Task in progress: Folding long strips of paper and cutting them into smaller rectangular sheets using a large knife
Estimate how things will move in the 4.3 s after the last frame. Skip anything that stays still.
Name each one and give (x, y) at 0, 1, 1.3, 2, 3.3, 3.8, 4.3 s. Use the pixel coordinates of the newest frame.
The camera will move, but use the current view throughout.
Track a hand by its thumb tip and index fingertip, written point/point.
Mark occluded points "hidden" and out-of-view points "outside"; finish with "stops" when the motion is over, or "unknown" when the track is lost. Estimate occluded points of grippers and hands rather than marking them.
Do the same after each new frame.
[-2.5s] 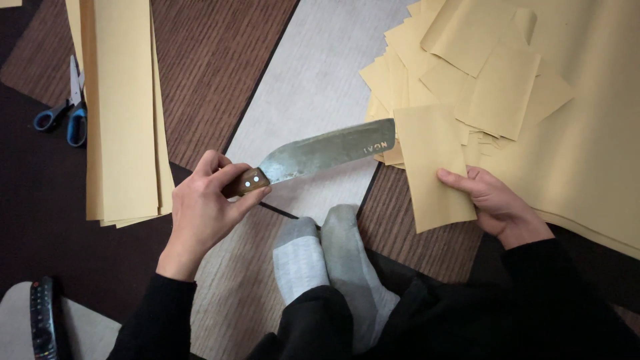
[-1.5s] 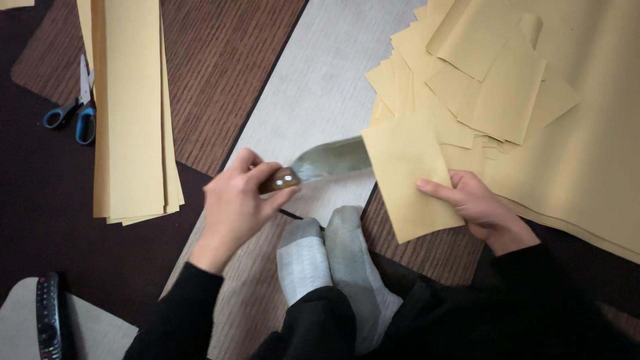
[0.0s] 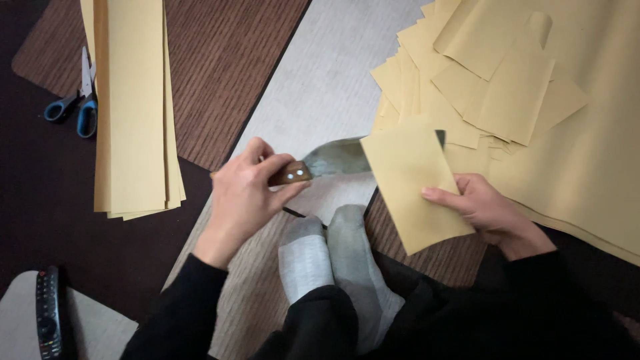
large knife with wooden handle: (335, 160) (315, 164) (343, 165) (334, 167) (336, 170) (261, 130) (264, 133)
small folded yellow paper: (416, 187) (430, 191) (410, 195) (422, 201) (406, 214) (415, 208) (469, 124)
left hand: (305, 188)/(293, 165) (293, 186)/(279, 166) (319, 191)/(308, 169) (306, 195)/(297, 171) (310, 196)/(300, 171) (251, 166)/(226, 155) (263, 155)/(251, 131)
right hand: (417, 194)/(425, 204) (438, 199)/(429, 200) (416, 201)/(423, 210) (425, 206)/(432, 213) (407, 225)/(419, 231) (416, 225)/(421, 225) (477, 133)/(482, 126)

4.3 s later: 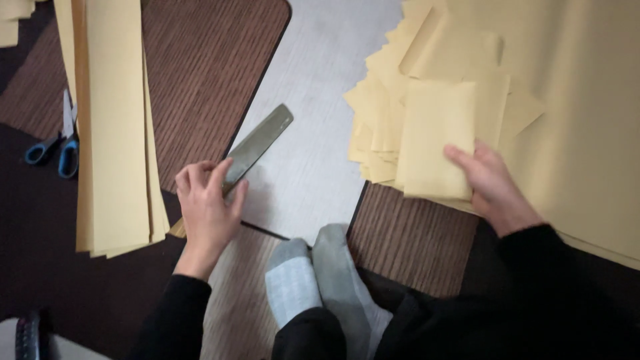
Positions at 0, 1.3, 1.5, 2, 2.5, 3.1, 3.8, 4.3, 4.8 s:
large knife with wooden handle: (243, 162) (228, 167) stops
small folded yellow paper: (438, 140) (441, 81) stops
long yellow paper strip: (117, 120) (99, 107) (107, 111) (104, 109) (160, 86) (299, 139) (312, 136) (305, 136) (313, 158)
left hand: (243, 184)/(230, 162) (132, 194)/(128, 195) (144, 192)/(136, 198) (165, 180)/(159, 197) (271, 157)/(279, 177) (311, 158)/(333, 163) (166, 94)/(155, 84) (299, 154)/(317, 115) (350, 202)/(349, 167)
right hand: (445, 148)/(450, 141) (338, 162)/(339, 151) (335, 161)/(335, 153) (313, 188)/(311, 172) (299, 220)/(287, 174) (443, 188)/(430, 192) (490, 197)/(482, 210) (401, 177)/(397, 174) (410, 164)/(403, 172)

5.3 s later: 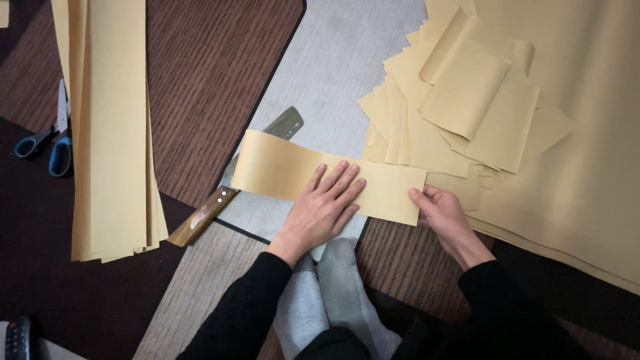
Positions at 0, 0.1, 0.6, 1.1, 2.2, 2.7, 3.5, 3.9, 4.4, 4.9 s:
long yellow paper strip: (328, 179) (328, 179) (329, 179) (329, 179) (332, 180) (383, 194) (392, 199) (387, 203) stops
left hand: (359, 207)/(366, 180) (360, 208)/(367, 181) (360, 207)/(368, 181) (361, 208)/(366, 183) (363, 209)/(366, 182) (330, 203)/(329, 169) (311, 205)/(314, 172) (310, 207)/(313, 175) (315, 205)/(316, 174) (304, 235)/(312, 204)
right hand: (411, 190)/(407, 191) (412, 189)/(407, 190) (411, 191)/(406, 191) (411, 191)/(406, 192) (416, 192)/(414, 192) (465, 205)/(456, 204) (476, 214)/(467, 214) (488, 194)/(499, 214) (319, 191)/(307, 165) (321, 191)/(308, 168)

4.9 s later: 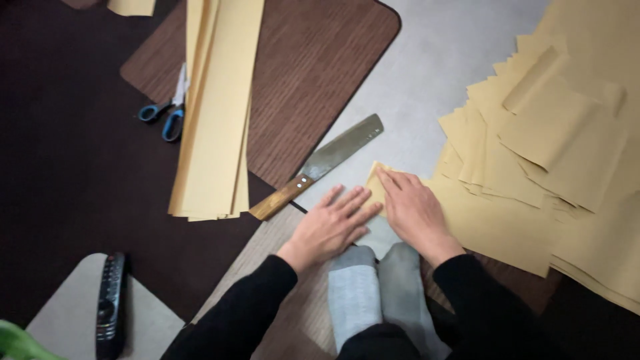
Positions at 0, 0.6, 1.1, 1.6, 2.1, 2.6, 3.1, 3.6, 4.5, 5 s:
large knife with wooden handle: (318, 165) (318, 165) (318, 165) (318, 165) (318, 165) (320, 166) (340, 177) (358, 187) (359, 189) (401, 192)
long yellow paper strip: (458, 217) (458, 216) (457, 215) (461, 215) (460, 225) (475, 240) (485, 235) (488, 233) (486, 234) (468, 239)
left hand: (369, 230)/(380, 203) (364, 239)/(372, 213) (366, 240)/(371, 211) (365, 237)/(369, 207) (388, 183)/(384, 191) (308, 194)/(296, 166) (320, 204)/(305, 181) (333, 212)/(320, 189) (331, 216)/(319, 192) (377, 212)/(368, 192)
right hand: (387, 195)/(378, 171) (377, 206)/(367, 188) (382, 181)/(373, 164) (407, 195)/(415, 181) (437, 209)/(432, 208) (475, 227)/(471, 236) (487, 213)/(479, 218) (495, 212)/(484, 214) (495, 212)/(484, 212) (463, 217)/(462, 225)

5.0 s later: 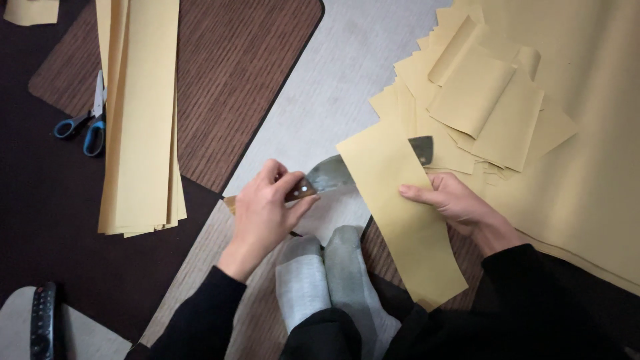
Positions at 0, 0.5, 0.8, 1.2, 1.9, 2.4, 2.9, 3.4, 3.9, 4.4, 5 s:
large knife with wooden handle: (330, 175) (329, 173) (320, 171) (314, 175) (304, 177) (334, 179) (306, 181) (334, 177) (322, 178) (317, 176) (248, 146)
long yellow paper strip: (405, 212) (403, 214) (416, 215) (427, 216) (422, 220) (402, 224) (421, 222) (402, 225) (415, 228) (409, 228) (416, 203)
left hand: (314, 198)/(303, 180) (315, 196)/(304, 177) (303, 197)/(292, 175) (297, 199)/(287, 178) (285, 202)/(275, 179) (319, 202)/(311, 181) (289, 206)/(278, 184) (317, 202)/(308, 181) (304, 204)/(295, 182) (300, 202)/(291, 179) (241, 174)/(222, 163)
right hand: (398, 191)/(399, 199) (395, 197)/(400, 204) (411, 196)/(414, 204) (417, 194)/(420, 203) (417, 202)/(421, 210) (392, 211)/(398, 215) (415, 210)/(419, 215) (391, 218)/(397, 222) (407, 220)/(415, 226) (393, 222)/(402, 229) (399, 173)/(413, 170)

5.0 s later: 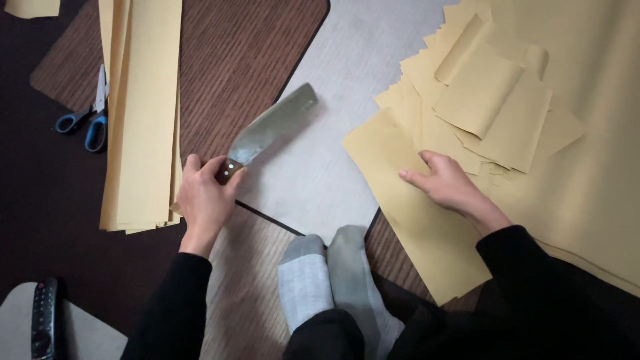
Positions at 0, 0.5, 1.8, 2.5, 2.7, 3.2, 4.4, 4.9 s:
large knife with wooden handle: (251, 145) (239, 146) stops
long yellow paper strip: (420, 205) (428, 169) (329, 172) stops
half-length yellow paper strip: (422, 210) (404, 213) stops
left hand: (244, 173)/(225, 161) (263, 165)/(246, 144) (303, 183)/(306, 144) (363, 209)/(348, 166) (361, 208)/(348, 166) (301, 190)/(298, 158) stops
right hand: (404, 174)/(418, 171) (437, 135)/(432, 148) (369, 172)/(371, 177) (371, 153)/(364, 173) (363, 167)/(366, 177) stops

